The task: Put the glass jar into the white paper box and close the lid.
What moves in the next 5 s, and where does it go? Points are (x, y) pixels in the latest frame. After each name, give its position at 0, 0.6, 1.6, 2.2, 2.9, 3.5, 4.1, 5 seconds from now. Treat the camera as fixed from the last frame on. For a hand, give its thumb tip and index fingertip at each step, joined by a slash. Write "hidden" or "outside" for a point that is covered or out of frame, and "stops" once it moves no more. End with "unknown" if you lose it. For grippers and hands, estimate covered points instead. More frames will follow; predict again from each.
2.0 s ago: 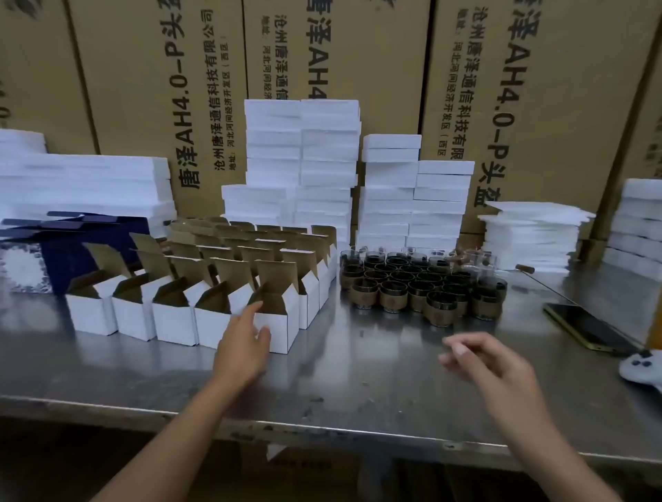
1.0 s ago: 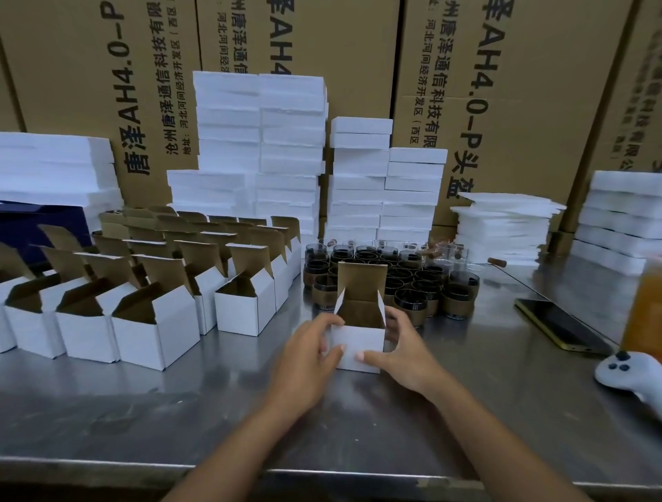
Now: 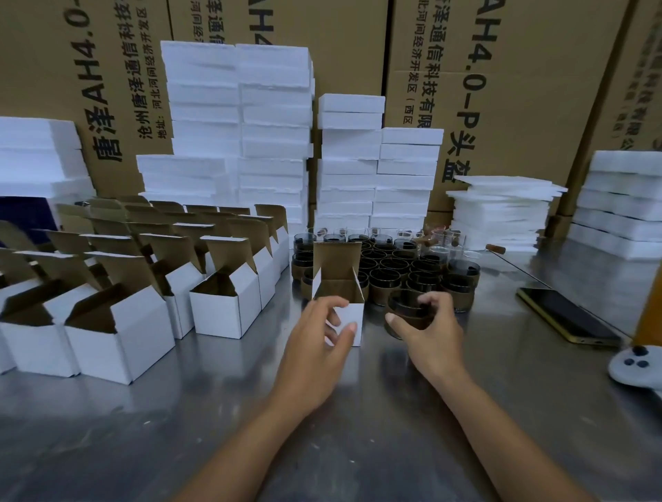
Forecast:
white paper box: (338, 308) (338, 308) (338, 308) (338, 308) (338, 308) (338, 308) (338, 308) (362, 345)
glass jar with brown sleeve: (409, 313) (352, 314) (358, 308) (362, 322) (357, 316) (368, 322) (357, 314) (369, 296)
left hand: (354, 320)/(353, 306) (342, 320)/(358, 319) (333, 316)/(351, 308) (326, 313)/(355, 316) (354, 330)/(340, 299) (334, 317)/(353, 304) (320, 308)/(340, 292) (354, 332)/(342, 332)
right hand: (387, 313)/(415, 299) (343, 327)/(361, 296) (360, 313)/(367, 302) (332, 344)/(374, 304) (332, 343)/(374, 293) (381, 303)/(357, 319) (338, 336)/(372, 292) (357, 313)/(385, 279)

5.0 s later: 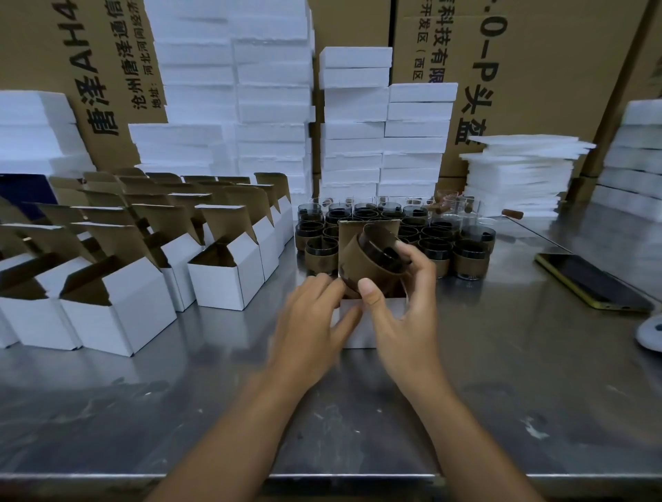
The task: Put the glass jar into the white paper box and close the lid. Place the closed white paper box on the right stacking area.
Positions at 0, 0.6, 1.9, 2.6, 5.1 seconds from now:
white paper box: (364, 311) (364, 314) (365, 318) (362, 319) (517, 222)
left hand: (359, 300)/(347, 301) (361, 304)/(351, 305) (339, 288)/(330, 255) (346, 281)/(355, 272) unknown
right hand: (360, 279)/(391, 241) (364, 291)/(374, 283) (382, 291)/(383, 255) (370, 277)/(373, 267) unknown

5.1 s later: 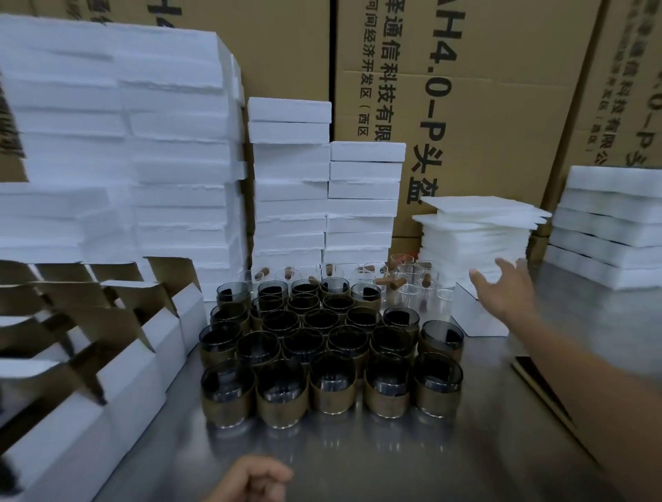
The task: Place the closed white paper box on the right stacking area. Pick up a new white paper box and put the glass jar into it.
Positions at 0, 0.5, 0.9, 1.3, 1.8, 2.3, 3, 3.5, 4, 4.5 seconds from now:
white paper box: (112, 398) (112, 398) (112, 398) (94, 418) (222, 441) (280, 453) (272, 470) (257, 480) (255, 483) outside
glass jar with brown sleeve: (333, 383) (333, 383) (333, 383) (333, 383) (333, 383) (333, 383) (333, 383) (342, 414) (361, 434) outside

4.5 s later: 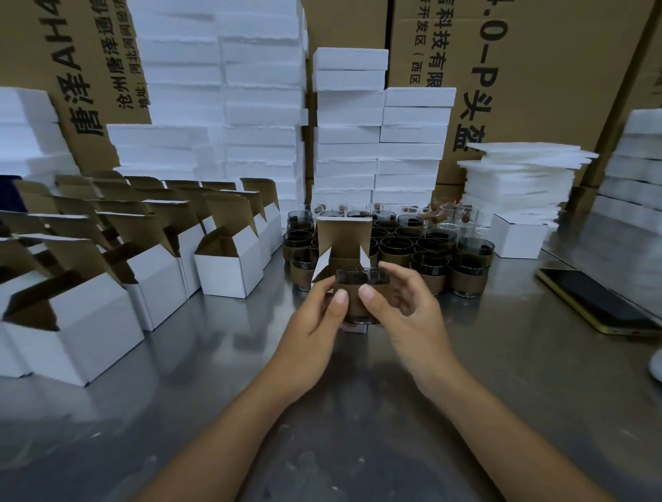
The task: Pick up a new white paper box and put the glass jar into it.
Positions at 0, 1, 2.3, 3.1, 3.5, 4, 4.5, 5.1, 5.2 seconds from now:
white paper box: (339, 271) (339, 271) (339, 271) (339, 271) (339, 271) (339, 294) (346, 305) (363, 333) (364, 334)
glass jar with brown sleeve: (362, 295) (355, 281) (355, 294) (370, 291) (382, 289) (376, 280) (371, 276) (375, 270) (374, 271)
left hand: (346, 291)/(358, 278) (330, 287)/(337, 272) (331, 281)/(356, 281) (341, 288)/(347, 304) (340, 300)/(358, 292) (318, 286)/(324, 261) (339, 300)/(337, 292) (356, 311)/(345, 310) (357, 312)/(345, 313)
right hand: (363, 293)/(372, 262) (377, 280)/(363, 274) (329, 323)/(365, 261) (355, 290)/(369, 268) (395, 259)/(369, 276) (350, 302)/(392, 257) (348, 302)/(388, 241) (370, 283)/(390, 239) (359, 286)/(389, 240)

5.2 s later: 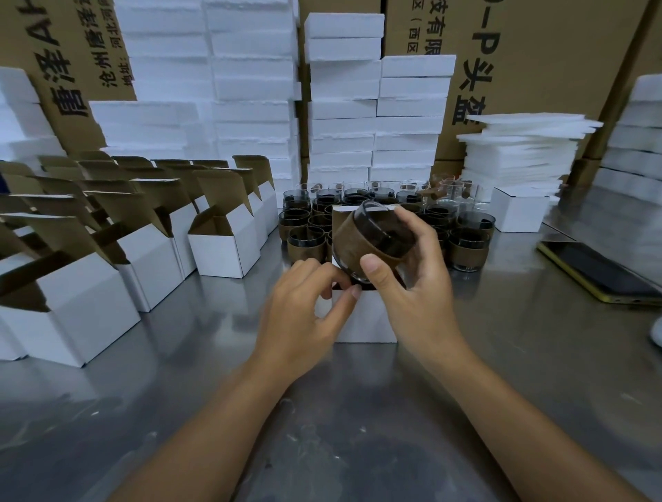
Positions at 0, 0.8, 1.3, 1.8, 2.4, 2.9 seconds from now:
glass jar with brown sleeve: (372, 241) (369, 271) (367, 283) hidden hidden hidden
left hand: (356, 286)/(343, 287) (353, 283)/(339, 291) (337, 262)/(333, 238) (338, 274)/(342, 239) (323, 263)/(344, 261) (327, 260)/(340, 262)
right hand: (358, 257)/(388, 209) (356, 274)/(365, 278) (403, 242)/(399, 224) (373, 273)/(374, 238) (356, 262)/(358, 259) (350, 277)/(346, 267)

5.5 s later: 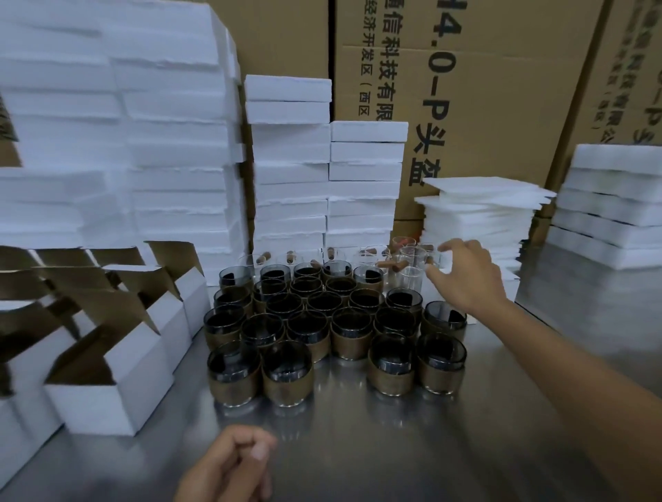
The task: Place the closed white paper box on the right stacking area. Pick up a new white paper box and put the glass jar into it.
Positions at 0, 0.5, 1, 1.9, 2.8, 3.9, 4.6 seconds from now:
white paper box: (474, 295) (453, 303) stops
white paper box: (112, 378) (112, 378) (104, 382) (180, 392) (312, 430) outside outside
glass jar with brown sleeve: (235, 375) (235, 375) (235, 375) (235, 375) (235, 375) (246, 470) (286, 474)
left hand: (268, 447)/(276, 460) (241, 432)/(250, 443) (121, 398)/(89, 362) (197, 435)/(195, 433) (215, 402)/(219, 366) (268, 493)/(220, 389) (268, 484)/(284, 414)
right hand: (425, 263)/(440, 246) (288, 456)/(285, 438) (322, 463)/(310, 472) (320, 451)/(310, 434) (294, 477)/(347, 356) outside/(312, 397) outside/(310, 427)

